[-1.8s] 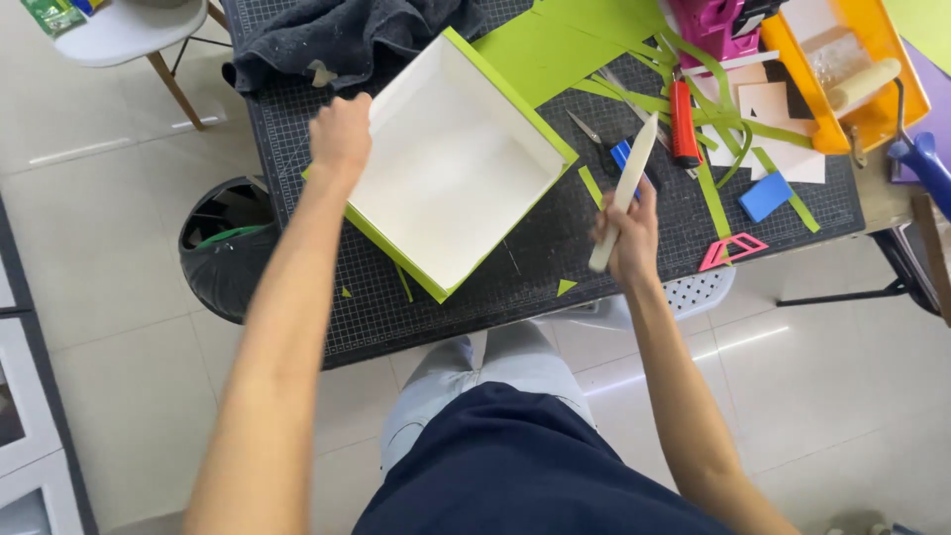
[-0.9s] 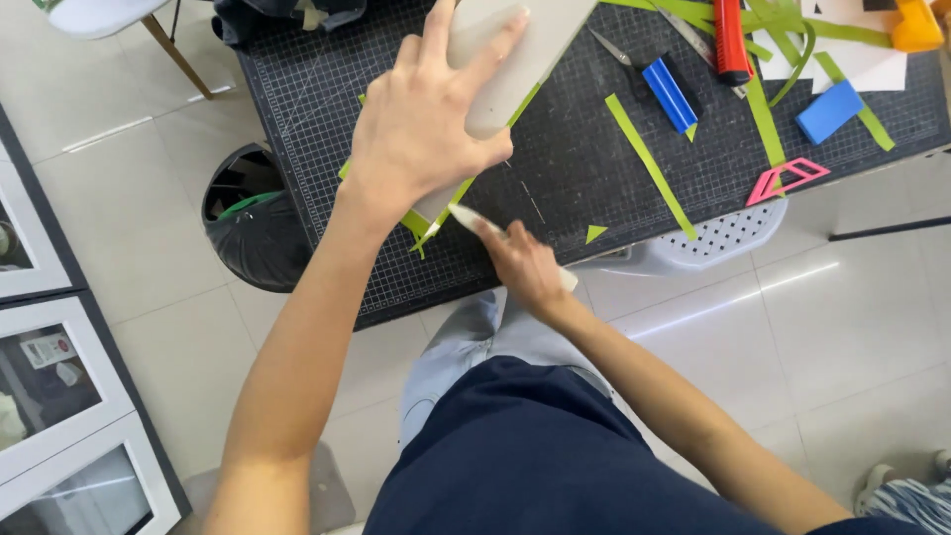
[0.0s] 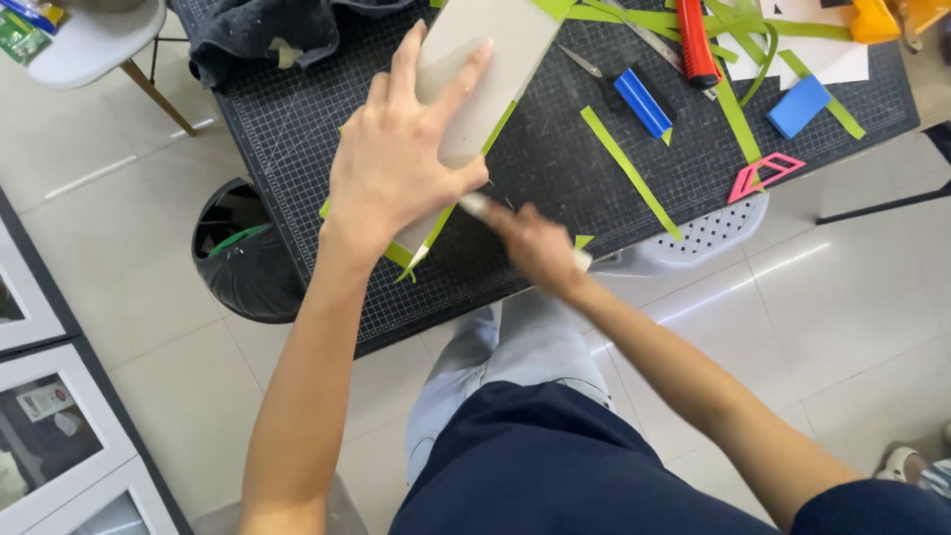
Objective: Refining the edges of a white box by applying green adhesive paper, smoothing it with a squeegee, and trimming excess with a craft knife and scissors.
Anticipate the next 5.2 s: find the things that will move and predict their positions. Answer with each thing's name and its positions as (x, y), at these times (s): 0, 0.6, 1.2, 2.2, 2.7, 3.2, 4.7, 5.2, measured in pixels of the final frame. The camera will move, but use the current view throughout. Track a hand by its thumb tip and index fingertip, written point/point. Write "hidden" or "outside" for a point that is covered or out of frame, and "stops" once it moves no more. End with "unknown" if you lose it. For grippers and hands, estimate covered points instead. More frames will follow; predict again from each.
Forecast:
white box covered in green paper: (453, 119) (467, 104) (467, 102) (458, 99) (447, 113) (444, 125) (445, 132) (445, 138)
white bone folder: (523, 232) (534, 210) (559, 157) (556, 126) (539, 211) (498, 254) (490, 250) (532, 201)
left hand: (479, 169)/(484, 46) (481, 165)/(487, 45) (478, 162)/(483, 40) (476, 161)/(483, 33) (483, 150)/(482, 41) (483, 150)/(475, 51) (479, 141)/(466, 65) (485, 152)/(477, 63)
right hand: (514, 229)/(484, 203) (516, 203)/(493, 180) (534, 143)/(530, 130) (534, 110)/(524, 99) (514, 205)/(508, 194) (484, 248)/(480, 254) (466, 247)/(433, 231) (511, 187)/(495, 164)

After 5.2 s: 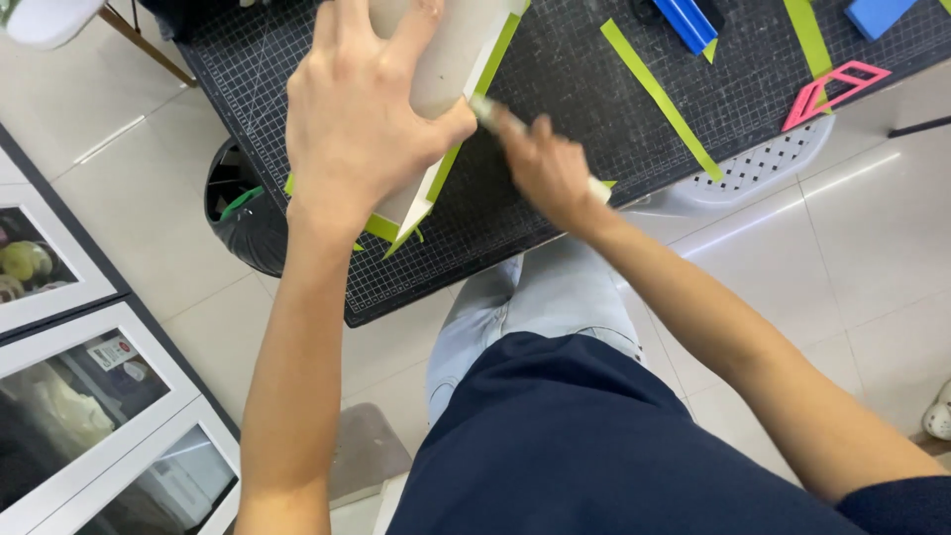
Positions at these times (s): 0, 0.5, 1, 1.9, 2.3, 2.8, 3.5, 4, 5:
white box covered in green paper: (413, 89) (422, 75) (423, 70) (418, 71) (421, 72) (420, 72) (427, 71) (420, 54) (421, 47)
white bone folder: (539, 147) (536, 148) (546, 130) (544, 145) (514, 205) (543, 129) (570, 67) (534, 154) (536, 146)
right hand: (514, 132)/(494, 105) (517, 137)/(485, 101) (524, 118)/(499, 81) (521, 142)/(494, 108) (505, 206)/(466, 177) (517, 112)/(498, 86) (529, 66)/(509, 39) (504, 150)/(480, 121) (511, 142)/(476, 119)

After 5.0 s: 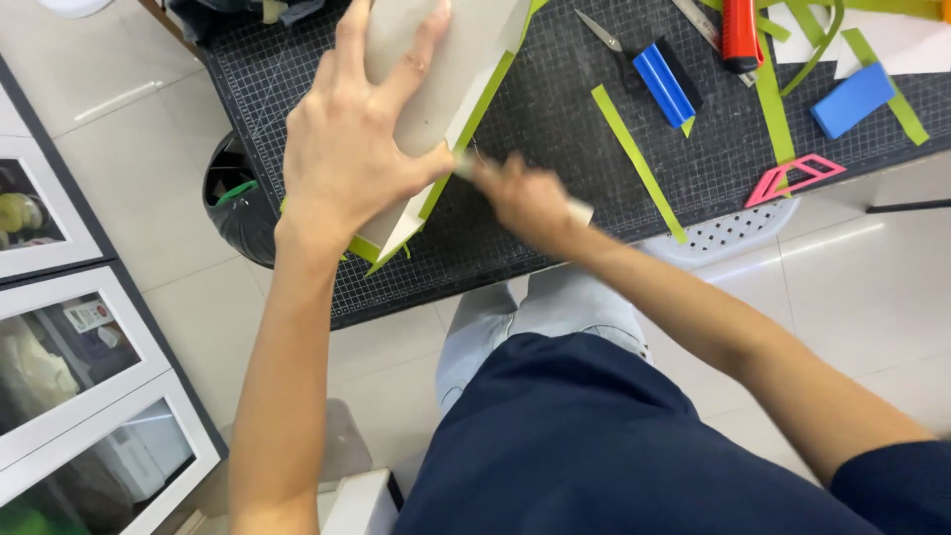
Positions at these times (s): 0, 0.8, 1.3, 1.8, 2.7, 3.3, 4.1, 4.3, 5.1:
white box covered in green paper: (416, 107) (421, 100) (413, 114) (411, 116) (408, 120) (384, 108) (470, 125) (463, 129) (507, 127)
white bone folder: (522, 187) (540, 163) (535, 168) (498, 220) (481, 244) (521, 189) (684, 156) stops
black-handled scissors: (618, 48) (618, 48) (618, 48) (618, 48) (618, 48) (618, 48) (618, 48) (618, 48) (646, 146)
left hand: (458, 155)/(441, 11) (444, 154)/(443, 13) (449, 140)/(428, 27) (447, 142)/(426, 37) (445, 127)/(425, 45) (375, 93)/outside (499, 209)/(471, 163) (570, 204)/(582, 178) (595, 150)/(596, 150)
right hand: (499, 180)/(469, 155) (520, 162)/(494, 132) (510, 153)/(487, 133) (478, 222)/(429, 199) (444, 231)/(454, 238) (499, 197)/(499, 192) (688, 59)/(689, 36) (651, 65)/(645, 45) (657, 188)/(661, 128)

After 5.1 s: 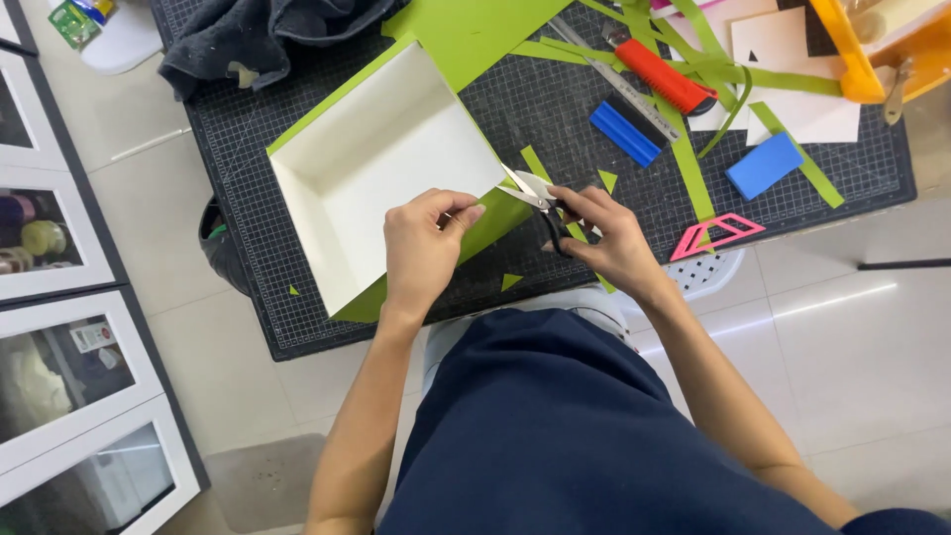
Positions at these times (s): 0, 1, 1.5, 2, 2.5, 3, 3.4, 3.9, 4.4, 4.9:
white box covered in green paper: (398, 186) (412, 199) (410, 199) (408, 191) stops
black-handled scissors: (544, 205) (549, 157) (532, 161) (582, 175) (552, 196) (554, 191) (550, 188) (554, 187) (566, 188) (548, 187)
right hand: (556, 243)/(550, 190) (519, 203)/(533, 146) (507, 176)/(544, 152) (556, 219)/(545, 180) (550, 236)/(557, 175) (555, 210)/(564, 170) (552, 210)/(556, 175) (559, 220)/(562, 171) (581, 217)/(579, 173) (549, 206)/(554, 168)

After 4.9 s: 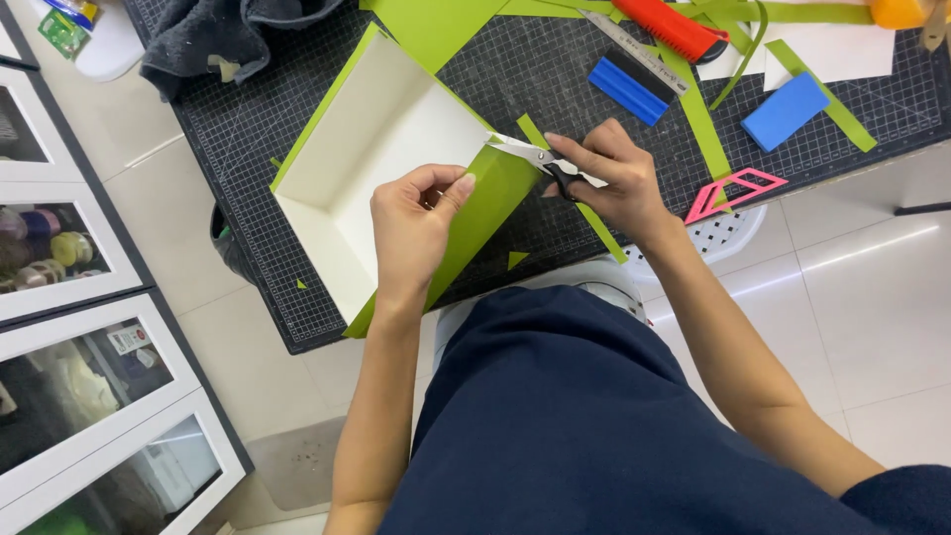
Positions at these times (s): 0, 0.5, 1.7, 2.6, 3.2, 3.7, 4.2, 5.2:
white box covered in green paper: (401, 178) (400, 180) (327, 172) (330, 160) (302, 172) (326, 155) (338, 145) (343, 154)
black-handled scissors: (544, 159) (543, 159) (356, 306) (361, 164) (316, 152) (311, 143) (373, 304) (370, 299)
left hand: (470, 178)/(473, 179) (469, 175)/(471, 176) (361, 211)/(307, 214) (369, 194)/(345, 218) (297, 272)/(288, 276) (343, 230)/(276, 198) (347, 184)/(334, 198) (352, 190)/(360, 197)
right hand: (548, 179)/(549, 138) (544, 183)/(549, 142) (392, 337)/(366, 331) (362, 188)/(323, 160) (346, 170)/(315, 143) (344, 149)/(305, 131) (401, 338)/(381, 319) (394, 326)/(377, 316)

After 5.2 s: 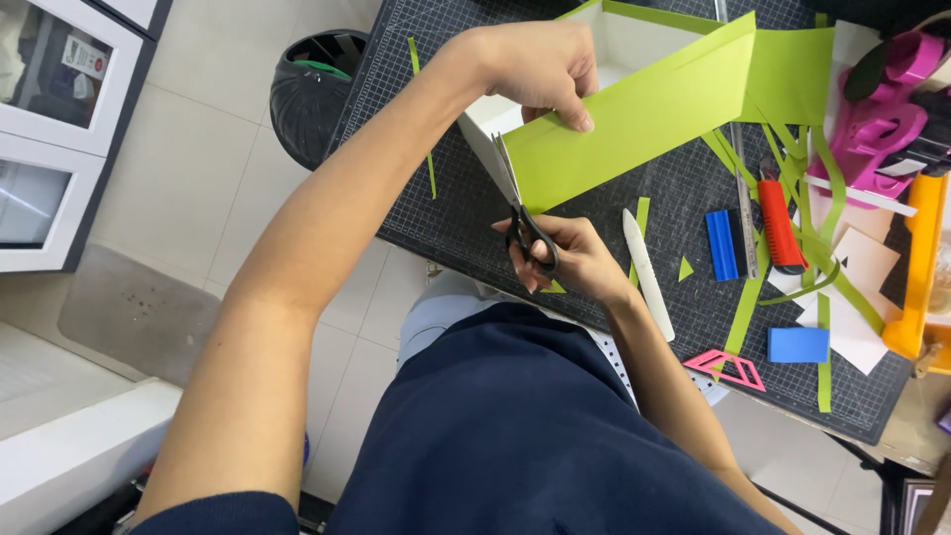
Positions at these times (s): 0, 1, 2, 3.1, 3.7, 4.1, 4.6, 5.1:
white box covered in green paper: (606, 101) (602, 101) (541, 133) (584, 137) (595, 143) (590, 139) (588, 140) (569, 135)
black-handled scissors: (519, 213) (522, 216) (663, 296) (668, 220) (668, 215) (665, 215) (663, 211) (540, 261)
left hand: (582, 129)/(576, 138) (581, 130)/(577, 139) (564, 245)/(589, 183) (607, 196)/(613, 191) (613, 189)/(614, 189) (607, 190)/(607, 187) (610, 187)/(610, 183) (645, 141)/(625, 115)
right hand: (534, 247)/(494, 231) (523, 244)/(506, 231) (653, 316)/(677, 293) (659, 249)/(696, 209) (665, 236)/(704, 206) (653, 236)/(690, 205) (649, 233)/(681, 204) (562, 299)/(509, 267)

